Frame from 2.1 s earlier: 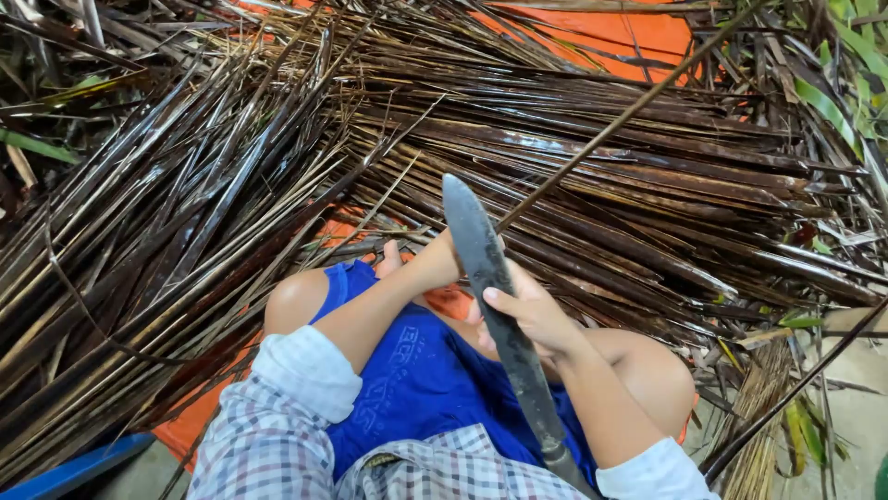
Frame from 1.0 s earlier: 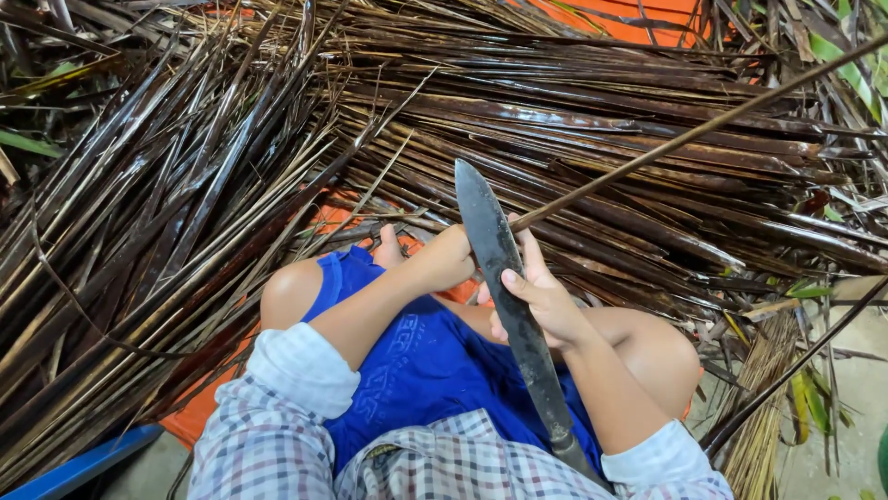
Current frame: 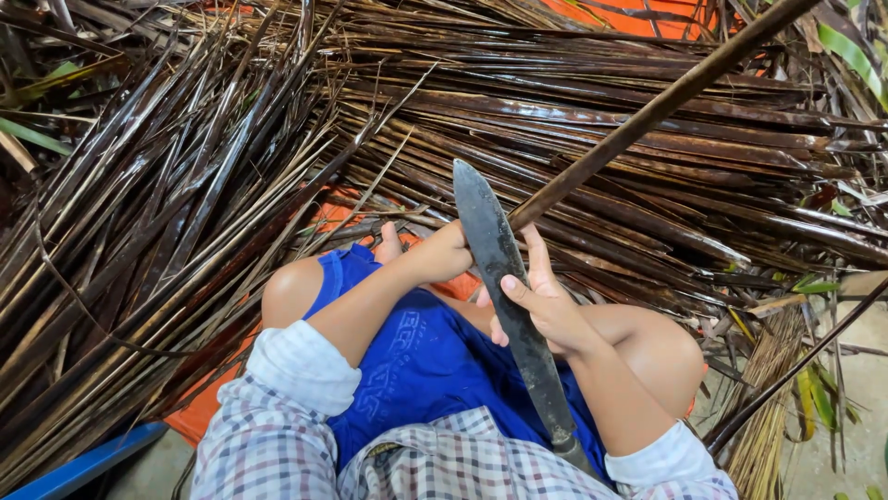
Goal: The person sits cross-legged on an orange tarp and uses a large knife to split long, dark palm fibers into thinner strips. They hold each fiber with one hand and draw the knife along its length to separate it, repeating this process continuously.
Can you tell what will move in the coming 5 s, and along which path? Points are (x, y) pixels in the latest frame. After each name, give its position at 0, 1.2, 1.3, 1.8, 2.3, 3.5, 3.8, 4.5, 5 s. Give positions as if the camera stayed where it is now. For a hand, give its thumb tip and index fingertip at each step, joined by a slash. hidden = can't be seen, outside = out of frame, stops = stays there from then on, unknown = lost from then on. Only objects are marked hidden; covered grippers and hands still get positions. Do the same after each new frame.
large machete knife: (518, 324) (525, 309) (524, 311) (524, 313) (527, 313) (523, 298) (509, 284) (510, 301) (542, 290)
long dark palm leaflet with thin midrib: (652, 114) (695, 162) (695, 166) (693, 158) (691, 173) (672, 179) (587, 113) (644, 118) (639, 147)
left hand: (468, 242)/(480, 235) (484, 256)/(491, 252) (485, 257)/(495, 253) (490, 258)/(506, 257) (490, 257)/(511, 257) (487, 242)/(491, 246) (485, 232)/(491, 243) (478, 233)/(491, 238) (437, 275)/(439, 283)
right hand: (502, 281)/(521, 217) (597, 241)/(525, 232) (596, 240)/(518, 220) (531, 303)/(511, 284) (528, 314)/(516, 281) (514, 265)/(529, 209) (499, 254)/(512, 197) (501, 277)/(515, 218) (534, 260)/(547, 210)

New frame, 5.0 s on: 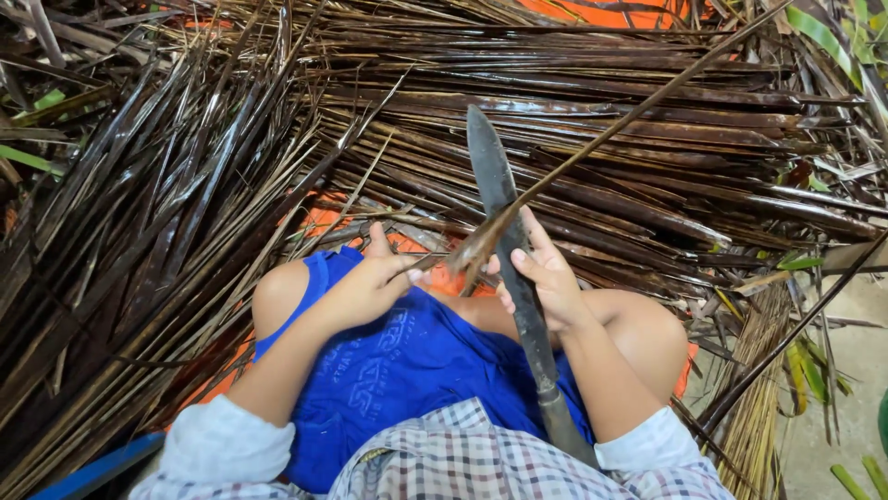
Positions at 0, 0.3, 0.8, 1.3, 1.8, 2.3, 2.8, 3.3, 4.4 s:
large machete knife: (522, 282) (534, 274) (590, 262) (623, 259) (632, 259) (646, 254) (642, 250) (646, 251) (492, 273)
long dark palm leaflet with thin midrib: (604, 137) (584, 171) (530, 232) (478, 281) (471, 279) (471, 278) (490, 234) (488, 210) (621, 157)
left hand: (418, 273)/(421, 282) (367, 282)/(367, 298) (263, 273)/(276, 269) (137, 255)/(163, 251) (95, 264)/(123, 248) (23, 253)/(47, 259) (407, 292)/(422, 287) (450, 303)/(452, 291) (458, 224)/(467, 198)
right hand: (512, 254)/(523, 204) (530, 243)/(541, 195) (594, 219)/(615, 174) (636, 212)/(662, 174) (654, 213)/(675, 177) (667, 210)/(706, 177) (675, 212)/(699, 189) (672, 214)/(700, 186) (488, 261)/(507, 199)

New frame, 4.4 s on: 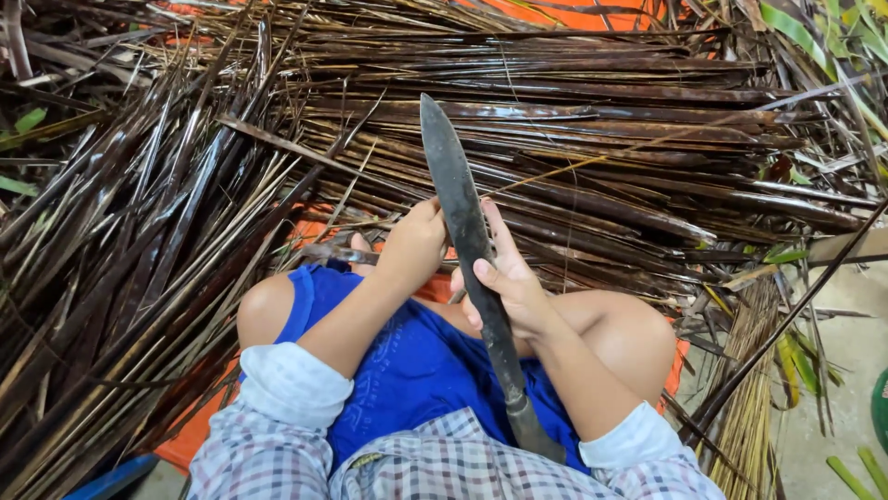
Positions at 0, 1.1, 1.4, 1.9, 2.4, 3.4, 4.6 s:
large machete knife: (480, 278) (477, 282) (478, 282) (484, 279) (510, 269) (554, 256) (568, 254)
long dark palm leaflet with thin midrib: (604, 157) (603, 176) (606, 179) (598, 167) (585, 179) (534, 204) (482, 216)
left hand: (446, 229)/(454, 203) (439, 238)/(449, 226) (443, 238)/(450, 228) (446, 234)/(459, 228) (439, 233)/(452, 215) (387, 248)/(395, 233) (243, 273)/(245, 271)
right hand: (475, 266)/(492, 204) (470, 269)/(488, 206) (474, 272)/(497, 206) (480, 265)/(501, 203) (506, 251)/(524, 191) (555, 237)/(580, 183) (570, 230)/(596, 177)

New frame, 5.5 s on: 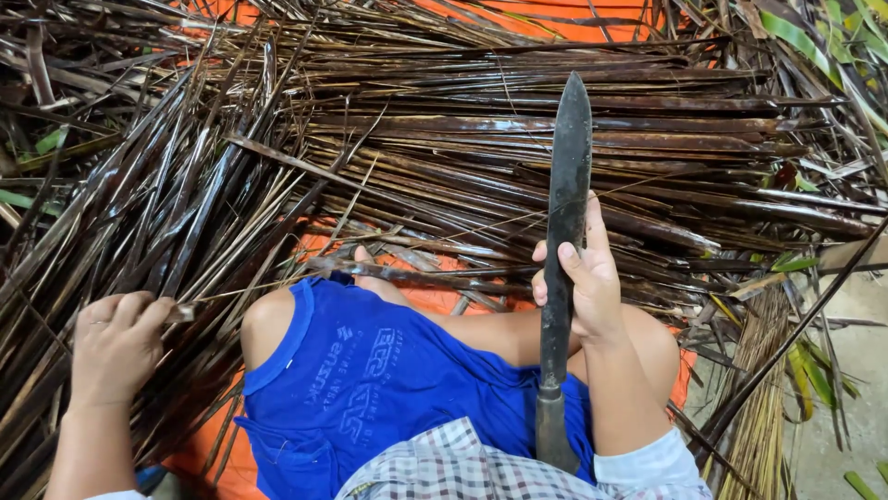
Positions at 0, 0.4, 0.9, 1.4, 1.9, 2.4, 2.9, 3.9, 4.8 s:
large machete knife: (561, 271) (571, 270) (570, 272) (602, 275) (636, 275) (499, 291) (468, 303) (507, 291) (546, 278)
long dark palm leaflet with thin midrib: (430, 243) (390, 255) (355, 272) (368, 275) (356, 280) (423, 227) (510, 177) (547, 208) (473, 238)
left hand: (148, 322)/(170, 304) (91, 348)/(102, 322) (45, 387)/(58, 356) (75, 388)/(85, 361) (69, 399)/(73, 368) (348, 247)/(364, 217) (438, 261)/(444, 272) (395, 286)/(401, 302) (266, 298)/(275, 281)
right hand: (562, 244)/(590, 192) (575, 240)/(606, 191) (572, 242)/(601, 191) (605, 250)/(616, 194) (652, 247)/(665, 191) (498, 281)/(512, 219) (467, 303)/(483, 231) (505, 282)/(520, 219) (548, 264)/(567, 208)

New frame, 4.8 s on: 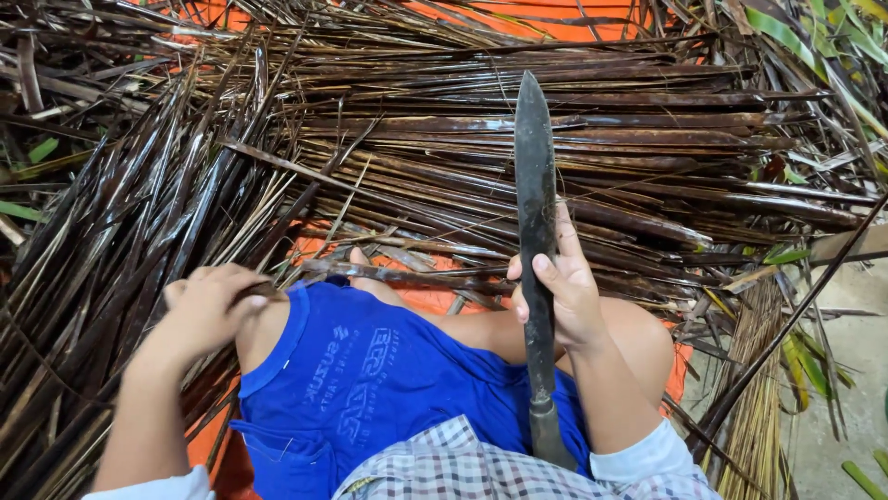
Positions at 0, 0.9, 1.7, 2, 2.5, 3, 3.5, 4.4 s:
large machete knife: (537, 272) (539, 273) (555, 269) (556, 269) (548, 270) (518, 278) (538, 275) (547, 269)
long dark palm leaflet with thin midrib: (465, 235) (434, 237) (327, 262) (321, 263) (312, 272) (343, 264) (320, 270) (278, 275)
left hand: (260, 299)/(269, 283) (389, 255)/(398, 249) (271, 277)/(280, 277) (268, 278)/(281, 276) (258, 285)/(269, 284) (303, 281)/(312, 278) (271, 283)/(285, 281) (166, 306)/(187, 297)
right hand: (538, 258)/(557, 202) (538, 266)/(562, 205) (555, 260)/(582, 201) (556, 261)/(584, 203) (549, 262)/(576, 202) (516, 277)/(541, 207) (537, 268)/(563, 204) (549, 262)/(572, 202)

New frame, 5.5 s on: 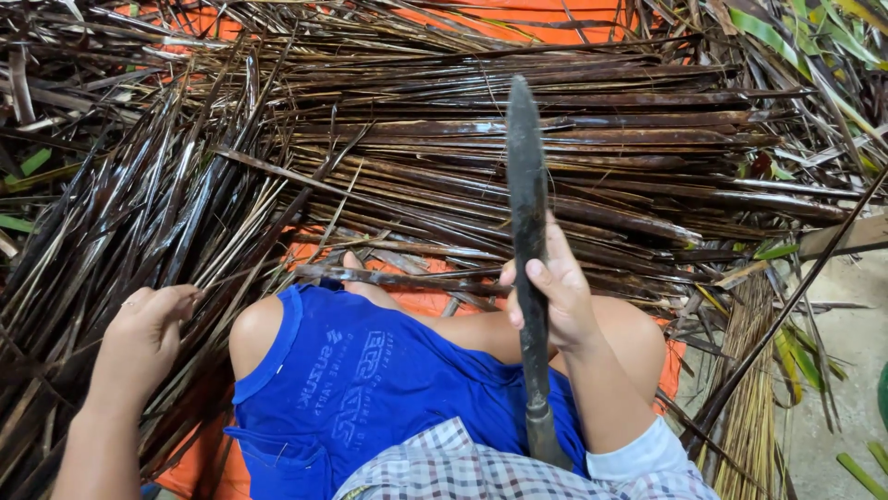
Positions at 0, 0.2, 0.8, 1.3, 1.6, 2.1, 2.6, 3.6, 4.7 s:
large machete knife: (530, 274) (504, 282) (533, 272) (532, 271) (530, 271) (539, 269) (534, 269) (521, 278) (551, 273)
long dark palm leaflet with thin midrib: (264, 272) (273, 273) (266, 281) (258, 284) (251, 284) (104, 258) (345, 136) (482, 236) (470, 218)
left hand: (171, 317)/(195, 295) (187, 316)/(220, 289) (170, 315)/(199, 299) (158, 310)/(178, 304) (151, 317)/(176, 305) (91, 263)/(109, 258) (252, 214)/(260, 213) (433, 267)/(440, 241) (403, 236)/(413, 227)
right hand: (530, 262)/(533, 215) (503, 272)/(491, 235) (533, 255)/(547, 198) (533, 259)/(550, 199) (530, 258)/(551, 200) (538, 244)/(559, 195) (533, 258)/(536, 215) (518, 263)/(532, 206) (551, 246)/(569, 198)

